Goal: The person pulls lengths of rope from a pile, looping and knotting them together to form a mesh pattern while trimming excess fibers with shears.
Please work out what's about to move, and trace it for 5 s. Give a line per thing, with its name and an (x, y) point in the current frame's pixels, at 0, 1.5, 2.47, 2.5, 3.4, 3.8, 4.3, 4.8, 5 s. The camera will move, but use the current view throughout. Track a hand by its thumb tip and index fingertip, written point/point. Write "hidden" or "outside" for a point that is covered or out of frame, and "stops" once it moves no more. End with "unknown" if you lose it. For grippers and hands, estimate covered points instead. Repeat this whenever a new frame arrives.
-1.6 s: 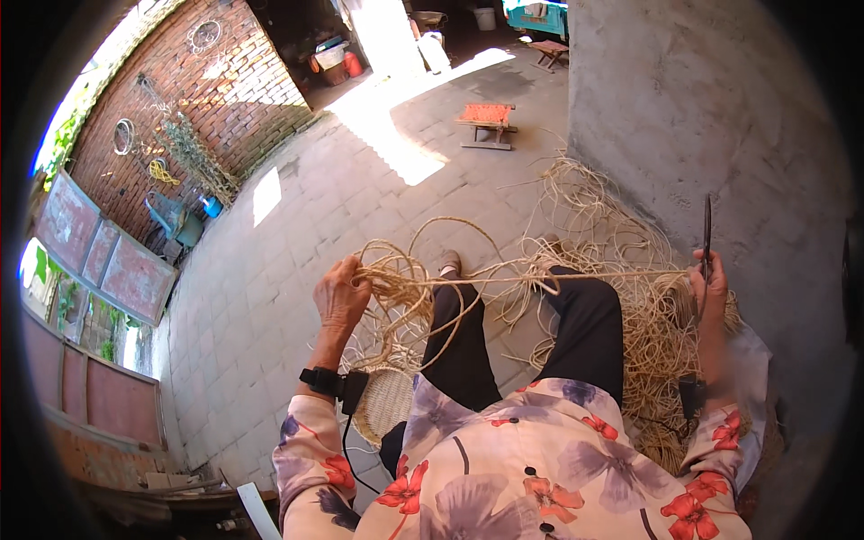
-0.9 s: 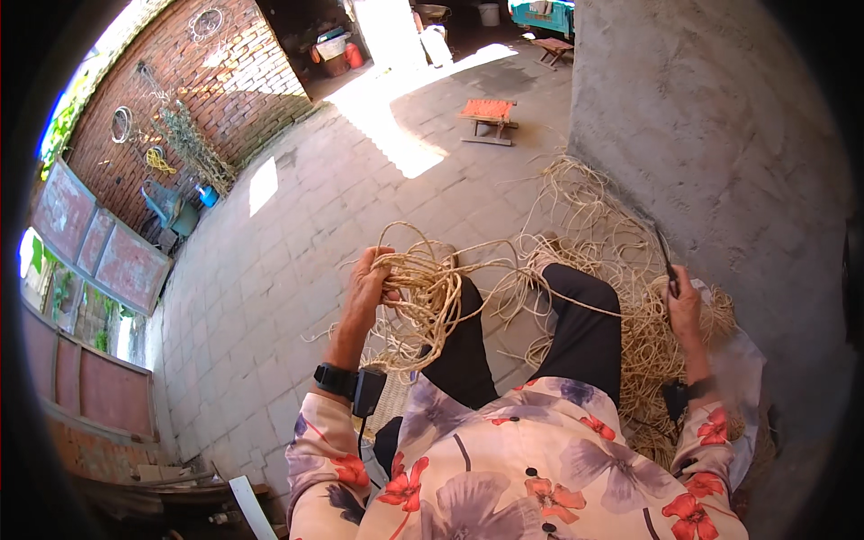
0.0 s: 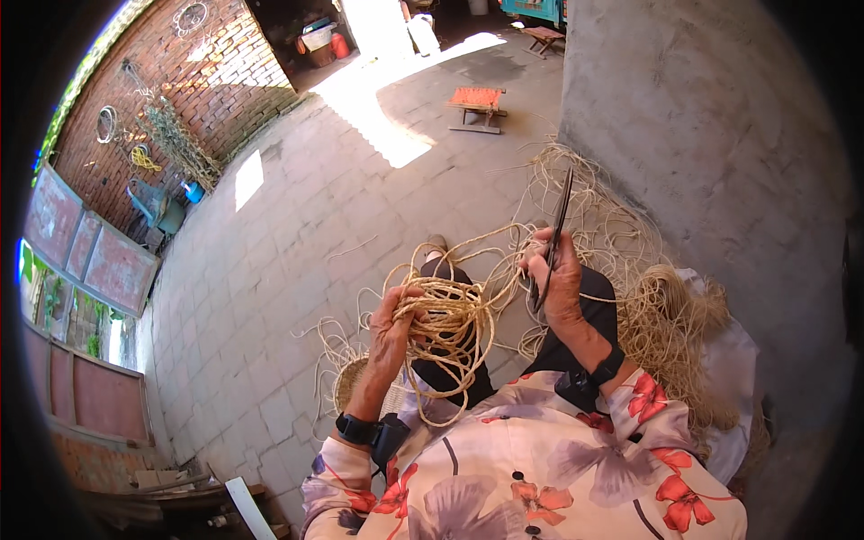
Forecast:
black metal shears: (553, 246) (676, 244) (712, 191) (712, 186) (496, 294) (493, 270) (542, 240) (550, 259) (670, 244)
looped bundle of straw rope: (445, 321) (357, 312) (399, 312) (394, 311) (400, 322) (395, 326) (342, 331) (342, 330) (354, 337)
left hand: (410, 304)/(418, 293) (297, 295)/(299, 285) (437, 322)/(434, 315) (432, 314)/(429, 312) (389, 296)/(406, 301) (377, 309)/(394, 317) (259, 310)/(275, 314) (268, 309)/(276, 305) (337, 316)/(336, 299)
right hand: (530, 259)/(536, 237) (663, 241)/(666, 234) (704, 188)/(701, 185) (703, 180)/(699, 178) (505, 298)/(492, 314) (497, 274)/(489, 293) (539, 259)/(536, 240) (561, 286)/(551, 271) (665, 260)/(661, 247)

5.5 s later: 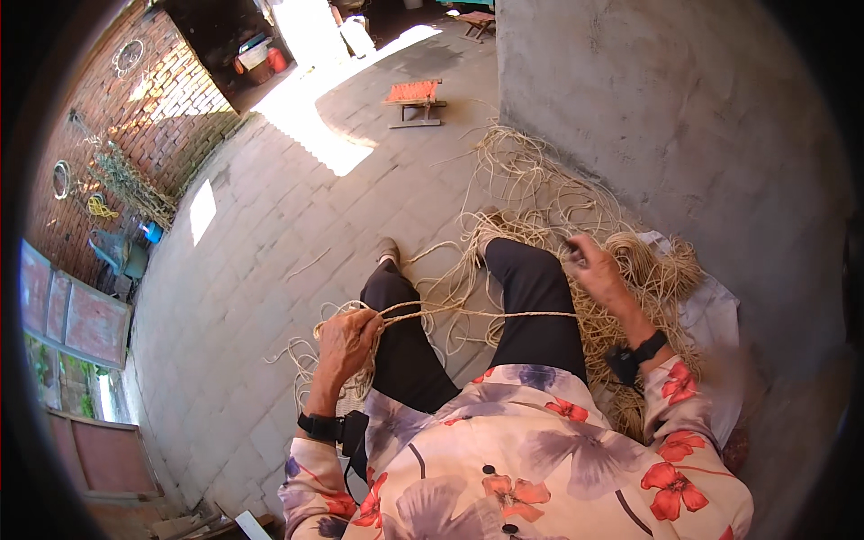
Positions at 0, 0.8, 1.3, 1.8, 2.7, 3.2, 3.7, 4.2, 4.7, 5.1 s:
black metal shears: (571, 248) (508, 266) (701, 243) (491, 236) (334, 311) (331, 320) (534, 110) (745, 134) (729, 186) (426, 279)
looped bundle of straw rope: (354, 343) (345, 340) (262, 346) (251, 351) (285, 415) (316, 417) (332, 373) (278, 371) (306, 347) (308, 353)
left hand: (378, 320)/(376, 322) (318, 313)/(323, 300) (207, 322)/(210, 314) (181, 304)/(188, 279) (232, 345)/(245, 324) (256, 347)/(270, 346) (321, 357)/(314, 333) (245, 361)/(240, 362) (271, 322)/(268, 323) (275, 325)/(274, 322)
right hand: (568, 265)/(570, 244) (511, 298)/(508, 276) (691, 250)/(700, 240) (489, 260)/(485, 235) (361, 331)/(339, 309) (354, 338)/(335, 320) (529, 133)/(537, 113) (729, 136)/(739, 129) (726, 200)/(732, 181) (433, 291)/(424, 272)

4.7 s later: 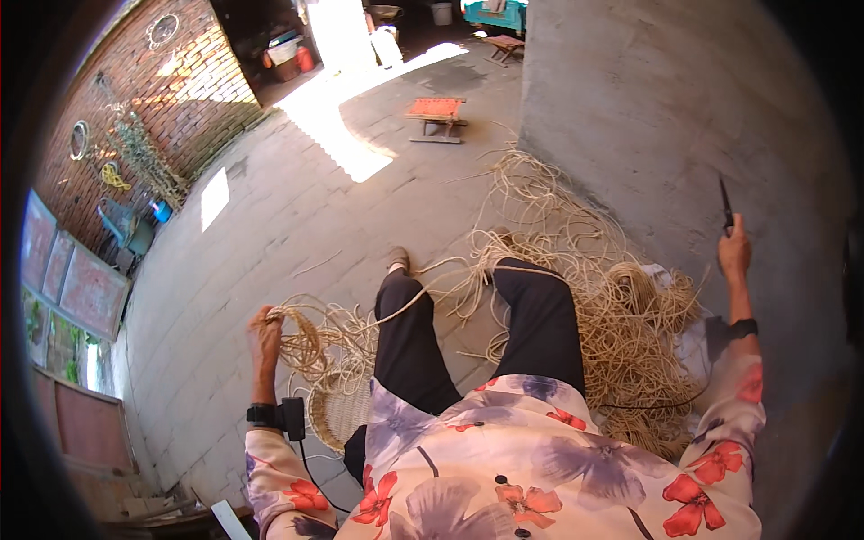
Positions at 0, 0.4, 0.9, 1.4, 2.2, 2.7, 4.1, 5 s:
black metal shears: (729, 219) (439, 286) (586, 227) (642, 244) (522, 279) (557, 284) (522, 222) (648, 243)
looped bundle of straw rope: (311, 343) (316, 346) (349, 352) (354, 327) (375, 314) (387, 309) (352, 309) (337, 316)
left hand: (278, 314)/(276, 315) (285, 315)/(285, 313) (312, 355)/(313, 323) (386, 305)/(389, 311) (363, 299)/(367, 293) (382, 312)/(380, 311) (327, 283)/(327, 273) (317, 293)/(318, 273)
right hand: (725, 232)/(731, 214) (445, 299)/(439, 280) (575, 247)/(578, 233) (631, 251)/(631, 244) (535, 279)/(512, 299) (569, 286)/(547, 299) (504, 255)/(496, 227) (634, 255)/(634, 242)

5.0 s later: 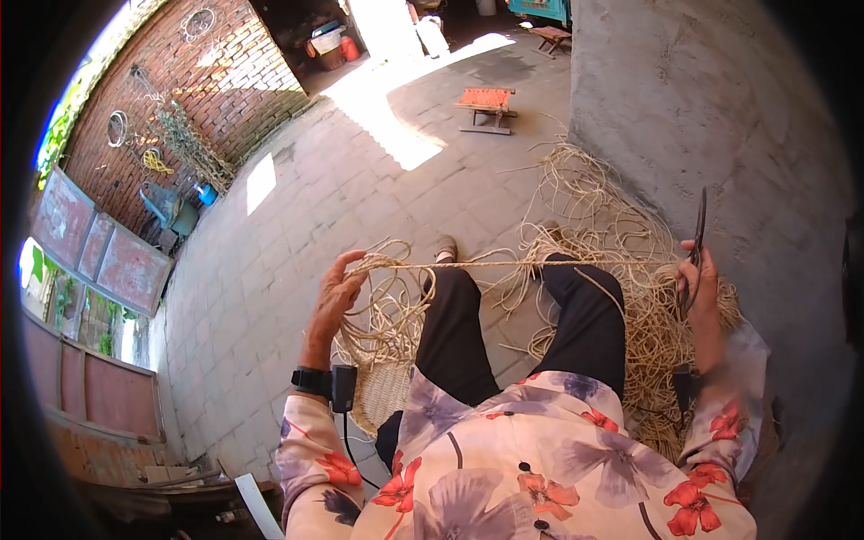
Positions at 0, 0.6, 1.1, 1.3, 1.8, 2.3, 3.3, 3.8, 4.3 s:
black metal shears: (698, 248) (617, 260) (531, 270) (516, 284) (515, 311) (499, 303) (646, 210) (753, 249) (690, 250)
looped bundle of straw rope: (382, 300) (440, 316) (450, 331) (451, 339) (445, 355) (438, 335) (425, 305) (404, 309) (426, 307)
left hand: (363, 276)/(365, 256) (424, 317)/(417, 317) (431, 342)/(426, 348) (432, 348)/(425, 354) (423, 349)/(407, 358) (408, 320)/(399, 331) (399, 318)/(398, 285) (382, 300)/(384, 280) (398, 301)/(404, 304)
right hand: (684, 260)/(684, 246) (603, 275)/(607, 257) (529, 286)/(521, 263) (517, 304)/(505, 281) (514, 329)/(499, 304) (498, 337)/(484, 311) (632, 222)/(636, 201) (743, 252)/(748, 241) (689, 263)/(690, 247)

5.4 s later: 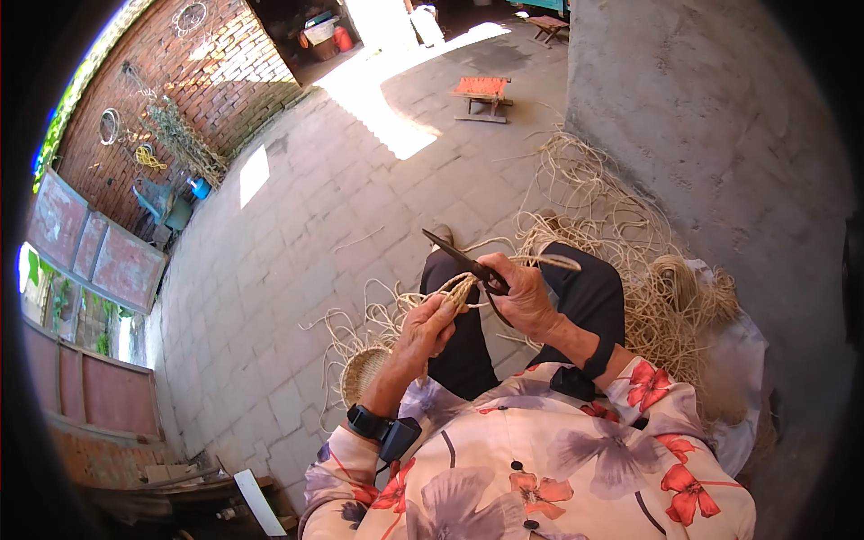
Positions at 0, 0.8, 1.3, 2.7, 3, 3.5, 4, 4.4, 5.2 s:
black metal shears: (481, 271) (540, 262) (718, 229) (632, 231) (671, 230) (501, 277) (505, 271) (536, 284) (755, 260)
looped bundle of straw rope: (452, 294) (410, 277) (357, 271) (436, 303) (442, 326) (455, 338) (467, 345) (446, 294) (399, 299)
left hand: (450, 301)/(464, 312) (371, 251)/(389, 245) (292, 249)/(305, 240) (357, 273)/(351, 265) (469, 300)/(461, 295) (479, 307)/(475, 300) (476, 326)/(480, 320) (409, 288)/(410, 283) (386, 288)/(387, 285)
right hand: (483, 284)/(482, 261) (553, 307)/(544, 279) (707, 239)/(709, 225) (619, 252)/(615, 225) (662, 247)/(664, 222) (517, 301)/(507, 271) (513, 295)/(507, 262) (535, 317)/(529, 287) (749, 262)/(757, 254)

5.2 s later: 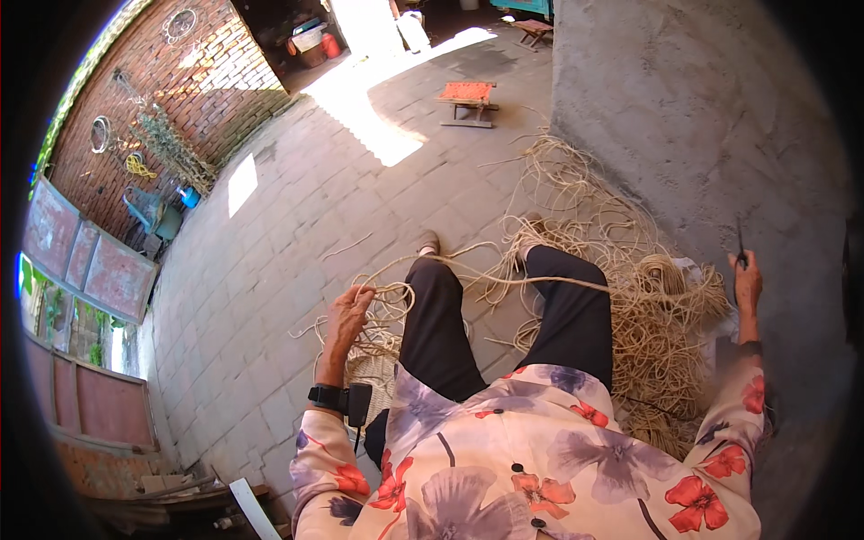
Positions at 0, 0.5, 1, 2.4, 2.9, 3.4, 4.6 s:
black metal shears: (741, 254) (513, 299) (570, 269) (470, 252) (661, 241) (775, 304) (626, 266)
looped bundle of straw rope: (385, 305) (446, 289) (445, 291) (449, 252) (350, 279) (378, 318) (379, 311)
left hand: (371, 295)/(372, 292) (448, 301)/(444, 300) (435, 326)/(441, 302) (458, 285)/(456, 268) (349, 279)/(344, 277) (363, 294)/(352, 269) (356, 284)/(354, 284)
right hand: (735, 256)/(744, 248) (516, 315)/(505, 308) (583, 272)/(560, 276) (456, 280)/(459, 258) (642, 249)/(648, 234) (769, 297)/(769, 298) (615, 280)/(616, 263)

